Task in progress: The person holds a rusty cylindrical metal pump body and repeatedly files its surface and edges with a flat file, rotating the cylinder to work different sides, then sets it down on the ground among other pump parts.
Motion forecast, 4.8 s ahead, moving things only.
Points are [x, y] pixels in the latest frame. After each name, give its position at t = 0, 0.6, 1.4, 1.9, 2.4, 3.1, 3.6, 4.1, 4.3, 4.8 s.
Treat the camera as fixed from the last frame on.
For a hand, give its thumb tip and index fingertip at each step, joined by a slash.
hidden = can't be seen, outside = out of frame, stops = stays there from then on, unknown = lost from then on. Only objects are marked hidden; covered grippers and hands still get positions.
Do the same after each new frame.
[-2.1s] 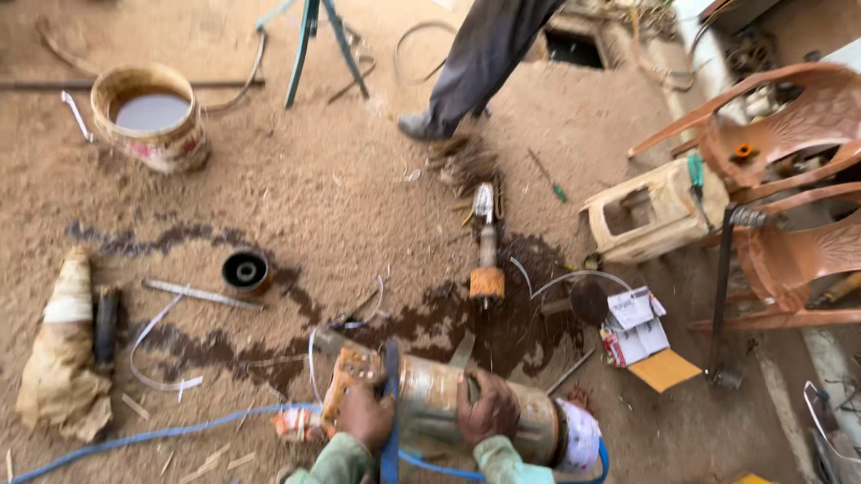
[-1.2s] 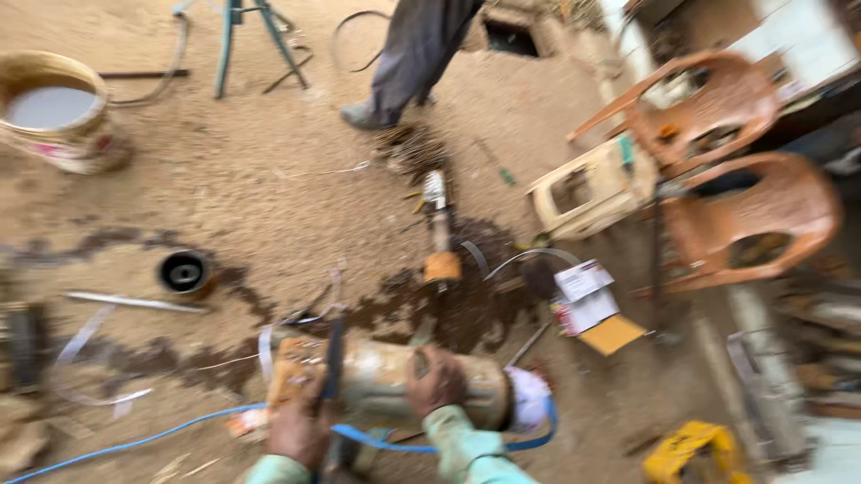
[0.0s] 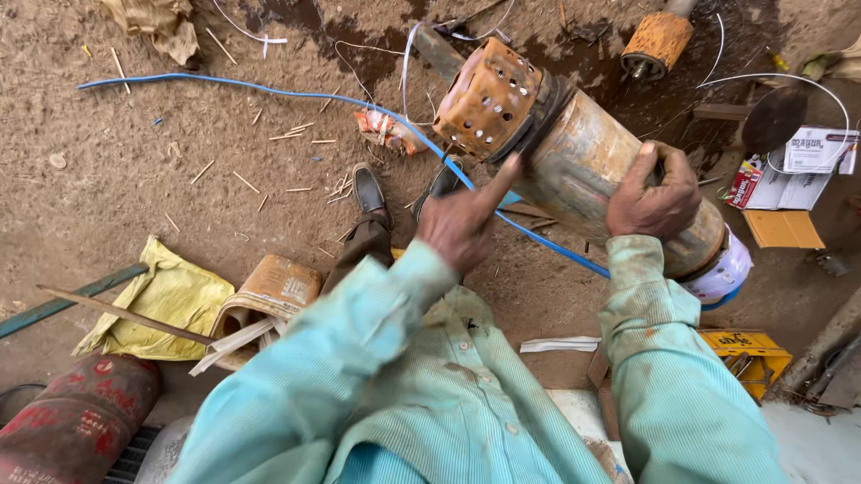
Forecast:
rusty cylindrical pump body: [592, 168] [596, 168] [587, 168] [577, 172] [572, 172] [574, 172] [577, 178] [590, 170] [593, 166] [602, 167]
long flat blue file blade: [518, 155] [560, 122] [515, 161] [476, 171] [467, 153] [467, 133] [456, 151] [531, 129] [494, 179] [529, 174]
left hand: [484, 215]/[506, 162] [527, 198]/[549, 129] [484, 218]/[512, 164] [480, 168]/[489, 123] [488, 121]/[495, 89] [488, 108]/[494, 75] [463, 154]/[479, 120] [470, 209]/[504, 167] [461, 222]/[498, 179] [509, 196]/[528, 149]
right hand: [650, 146]/[648, 151] [654, 150]/[654, 152] [643, 148]/[644, 154] [620, 142]/[625, 148] [607, 145]/[613, 152] [608, 143]/[614, 148] [612, 146]/[617, 148] [635, 147]/[638, 151] [656, 153]/[660, 152] [667, 154]/[664, 153]

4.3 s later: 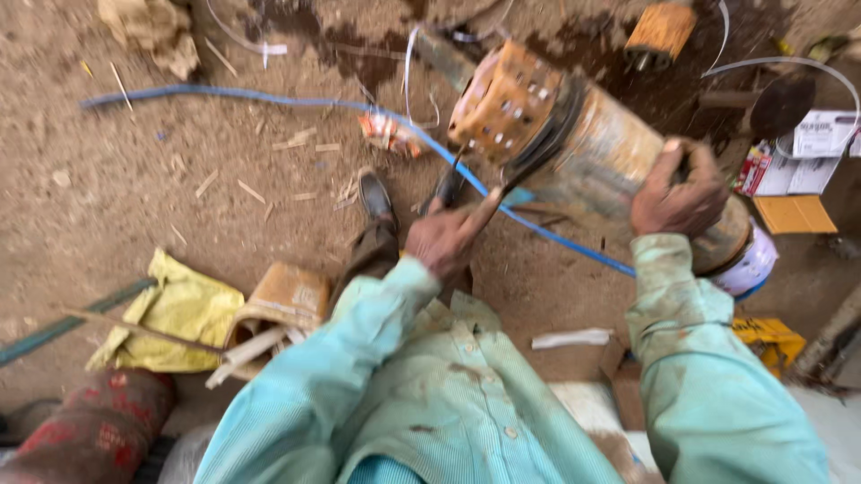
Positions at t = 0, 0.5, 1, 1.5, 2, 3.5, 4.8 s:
rusty cylindrical pump body: [608, 164] [617, 165] [607, 166] [603, 172] [593, 181] [592, 190] [611, 166]
long flat blue file blade: [509, 181] [546, 176] [545, 173] [582, 132] [413, 95] [447, 42] [543, 179]
left hand: [475, 226]/[512, 182] [526, 199]/[545, 150] [539, 168]/[549, 121] [573, 134]/[578, 71] [444, 109]/[432, 103] [463, 81]/[422, 111] [542, 185]/[552, 114]
right hand: [675, 149]/[678, 147] [685, 149]/[682, 148] [667, 145]/[675, 145] [645, 142]/[651, 138] [749, 273]/[723, 246] [721, 250]/[727, 248] [669, 151]/[666, 147]

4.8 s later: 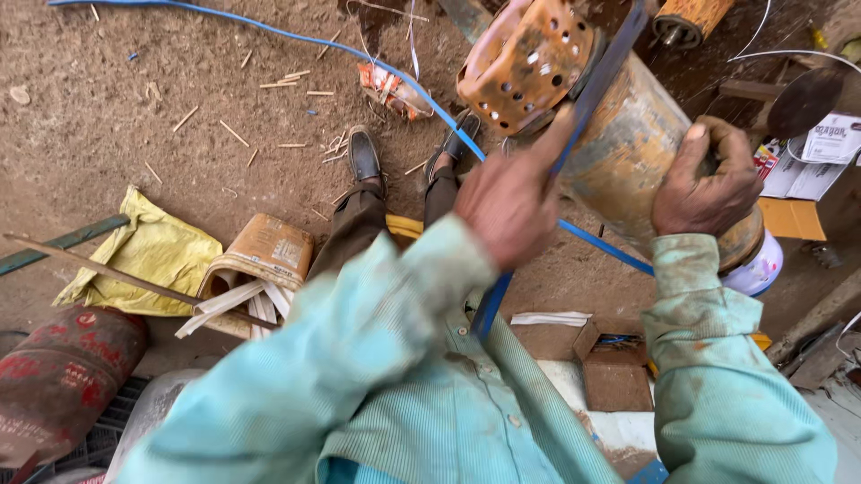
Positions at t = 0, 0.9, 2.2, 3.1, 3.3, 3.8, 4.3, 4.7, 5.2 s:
long flat blue file blade: [562, 155] [565, 129] [550, 159] [574, 129] [517, 173] [602, 50] [563, 92] [524, 151] [382, 48]
left hand: [561, 161]/[583, 80] [505, 178]/[561, 117] [545, 181]/[558, 123] [502, 207]/[532, 160] [483, 212]/[531, 161] [588, 141]/[592, 89] [516, 161]/[566, 95] [466, 204]/[502, 161] [417, 77]/[403, 64]
right hand: [700, 138]/[696, 133] [702, 134]/[699, 126] [728, 143]/[717, 135] [714, 143]/[704, 134] [715, 140]/[706, 133] [705, 134]/[708, 134] [685, 134]/[689, 134] [701, 138]/[697, 135] [688, 144]/[714, 131]

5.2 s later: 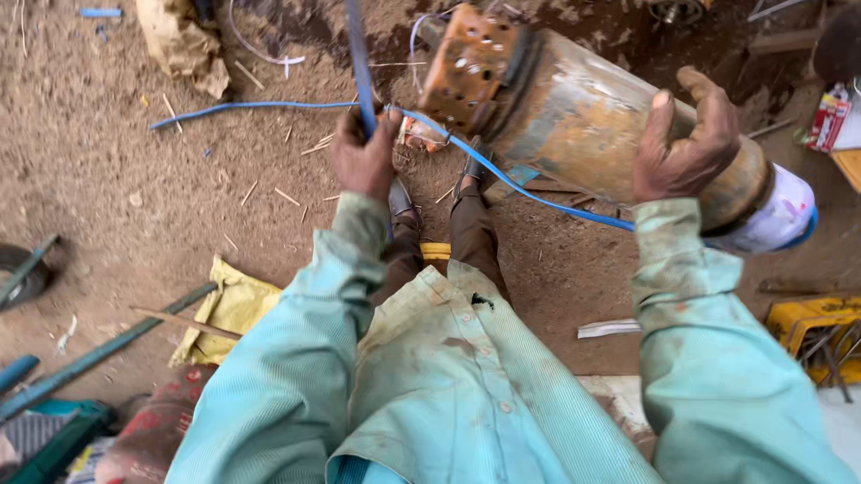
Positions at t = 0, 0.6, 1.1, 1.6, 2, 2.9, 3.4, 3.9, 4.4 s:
rusty cylindrical pump body: [612, 132] [557, 154] [594, 167] [591, 165] [594, 159] [602, 130] [610, 129] [624, 123] [617, 128]
long flat blue file blade: [363, 94] [352, 58] [375, 84] [385, 101] [427, 91] [541, 65] [522, 141] [540, 150] [523, 177]
left hand: [396, 110]/[385, 103] [362, 94]/[365, 101] [400, 100]/[397, 107] [434, 94]/[423, 103] [439, 79]/[422, 102] [502, 155]/[517, 77] [525, 137]/[535, 56] [552, 146]/[549, 84] [522, 175]/[529, 121]
right hand: [662, 105]/[687, 87] [736, 268]/[720, 260] [745, 245]/[713, 232] [756, 220]/[726, 221] [767, 204]/[728, 219] [657, 94]/[661, 94] [671, 98]/[666, 99] [682, 93]/[681, 92] [686, 90]/[681, 91]

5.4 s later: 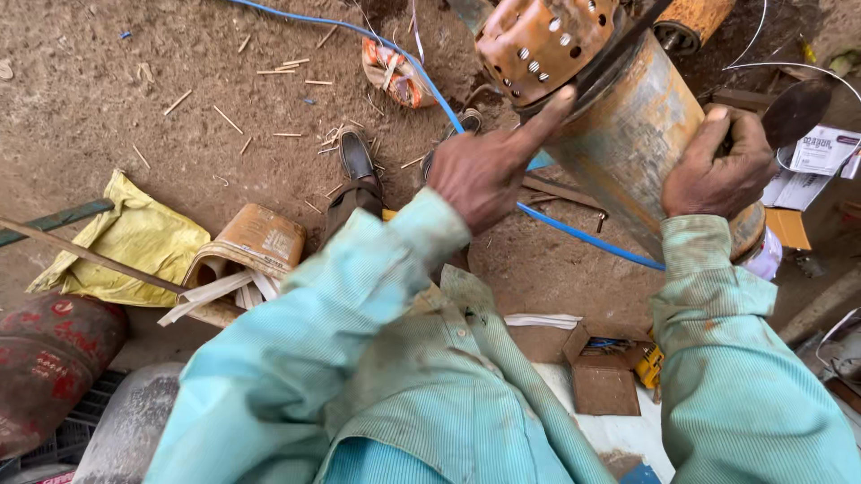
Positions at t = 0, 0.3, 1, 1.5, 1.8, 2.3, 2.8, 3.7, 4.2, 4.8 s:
rusty cylindrical pump body: [632, 137] [640, 136] [656, 137] [661, 139] [673, 148] [639, 140] [623, 139] [649, 146] [631, 148] [561, 151]
long flat blue file blade: [579, 87] [510, 159] [526, 168] [557, 149] [578, 136] [547, 152] [568, 114] [386, 16] outside [402, 2]
left hand: [506, 169]/[551, 117] [474, 199]/[528, 145] [491, 181]/[542, 152] [429, 244]/[457, 213] [502, 184]/[544, 156] [506, 202]/[556, 127] [575, 76]/[581, 55] [409, 31]/[409, 13] [492, 4]/outside [422, 17]/[411, 25]
right hand: [722, 122]/[712, 122] [733, 124]/[718, 133] [763, 125]/[748, 124] [774, 124]/[750, 132] [778, 130]/[758, 158] [736, 136]/[720, 132] [680, 118]/[682, 122] [558, 106]/[584, 50] [551, 63]/[574, 62] [710, 308]/[708, 298]

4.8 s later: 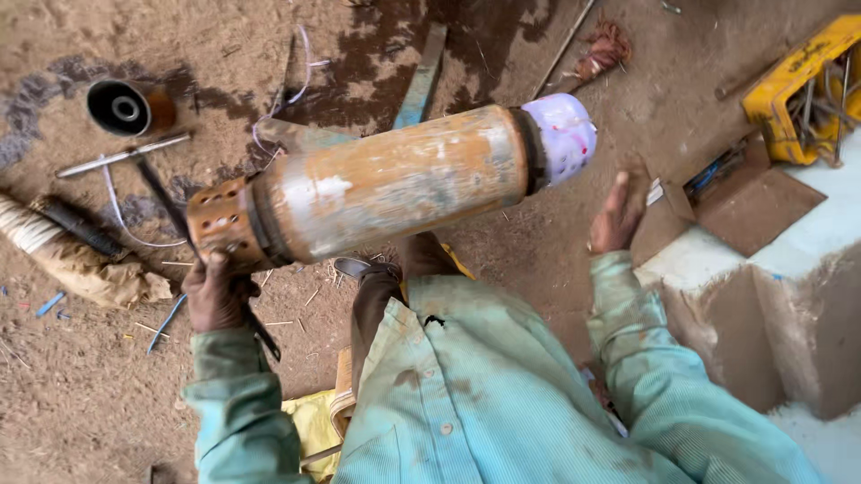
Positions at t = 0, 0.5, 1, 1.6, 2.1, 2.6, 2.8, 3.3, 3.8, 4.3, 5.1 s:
rusty cylindrical pump body: [397, 181] [392, 202] [421, 190] [405, 177] [380, 169] [386, 169] [379, 166] [413, 143] [425, 125] [426, 111] [412, 134]
long flat blue file blade: [204, 255] [178, 270] [201, 238] [165, 237] [282, 197] [295, 246] [309, 213] [345, 218] [344, 221] [349, 274] [341, 247]
left hand: [218, 253]/[230, 248] [206, 279]/[218, 281] [228, 238]/[242, 248] [199, 226]/[205, 234] [290, 234]/[260, 188] [285, 224]/[250, 180] [332, 263]/[302, 217] [353, 272]/[335, 245] [352, 258]/[340, 232] [374, 323]/[348, 292] [352, 267]/[316, 223]
right hand: [611, 164]/[621, 144] [582, 157]/[579, 190] [595, 132]/[587, 157] [566, 111]/[590, 84] [397, 134]/[401, 121] [401, 129]/[405, 120] [402, 126]/[407, 117] [439, 94]/[441, 92] [451, 73]/[455, 76] [455, 62]/[449, 57] [442, 82]/[447, 78]

